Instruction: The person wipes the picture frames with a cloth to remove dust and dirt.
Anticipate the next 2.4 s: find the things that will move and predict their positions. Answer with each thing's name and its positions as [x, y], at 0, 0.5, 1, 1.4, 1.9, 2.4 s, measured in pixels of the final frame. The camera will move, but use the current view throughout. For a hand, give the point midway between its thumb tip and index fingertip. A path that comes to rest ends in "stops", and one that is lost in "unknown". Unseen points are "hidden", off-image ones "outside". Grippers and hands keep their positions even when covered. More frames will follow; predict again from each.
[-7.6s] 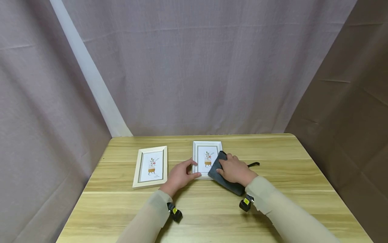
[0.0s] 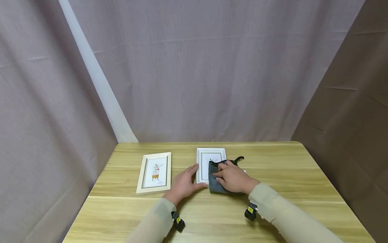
dark gray cloth: [225, 178] [224, 178] [222, 176] [221, 173] [219, 169] [218, 166]
right hand: [221, 176] [219, 177] [216, 174] [215, 171] [213, 168] [212, 164]

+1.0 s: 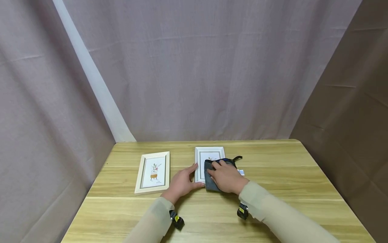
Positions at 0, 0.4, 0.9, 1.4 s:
dark gray cloth: [221, 175] [219, 172] [218, 168] [216, 165]
right hand: [215, 173] [214, 170] [212, 167] [211, 163]

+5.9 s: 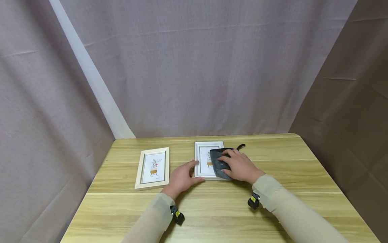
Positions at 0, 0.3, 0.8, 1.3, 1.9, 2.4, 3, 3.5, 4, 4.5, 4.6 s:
dark gray cloth: [227, 164] [227, 164] [227, 165] [228, 168] [229, 173] [230, 177] [229, 176] [228, 171] [226, 167] stops
right hand: [226, 164] [227, 164] [226, 166] [225, 169] [226, 174] [227, 178] [225, 174] [224, 169] [223, 165] [228, 176] [230, 177]

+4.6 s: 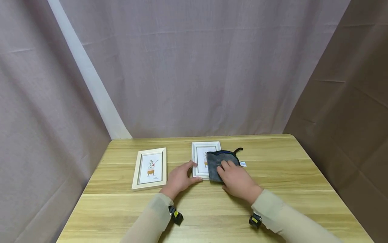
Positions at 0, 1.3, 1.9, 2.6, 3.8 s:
dark gray cloth: [224, 167] [222, 191] [218, 207] stops
right hand: [227, 176] [224, 203] [219, 222] [222, 184] [226, 158]

